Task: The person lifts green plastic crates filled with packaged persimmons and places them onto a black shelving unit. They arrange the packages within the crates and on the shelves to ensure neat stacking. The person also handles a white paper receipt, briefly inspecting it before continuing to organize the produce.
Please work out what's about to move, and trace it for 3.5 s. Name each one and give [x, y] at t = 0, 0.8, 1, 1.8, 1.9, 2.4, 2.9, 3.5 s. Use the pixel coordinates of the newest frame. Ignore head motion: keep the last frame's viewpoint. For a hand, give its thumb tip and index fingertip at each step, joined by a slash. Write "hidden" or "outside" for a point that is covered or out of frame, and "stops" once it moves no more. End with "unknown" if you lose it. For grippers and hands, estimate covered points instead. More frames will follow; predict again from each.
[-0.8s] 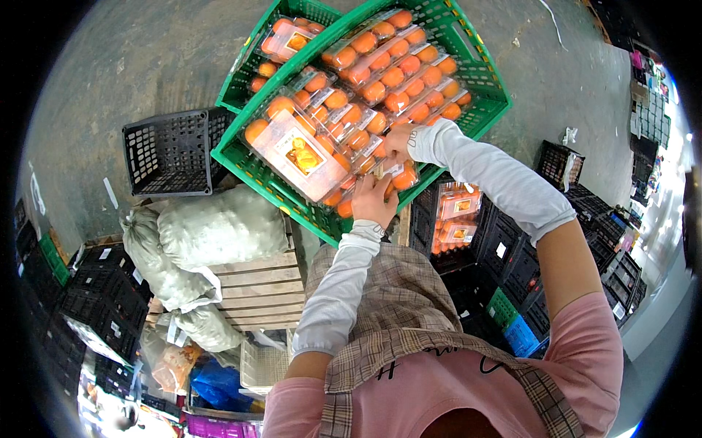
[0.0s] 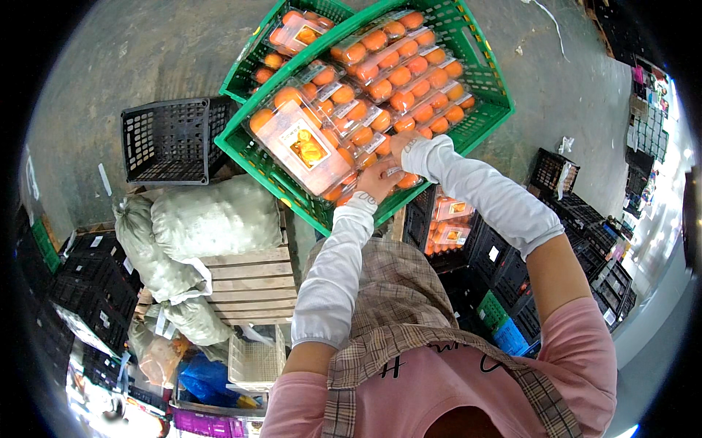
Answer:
right hand: [398, 164]/[402, 154] [398, 155]/[402, 145] [397, 160]/[401, 151] [405, 149]/[406, 144] [405, 154]/[409, 147] [394, 148]/[396, 142] [403, 160]/[407, 151] [394, 160]/[409, 149]

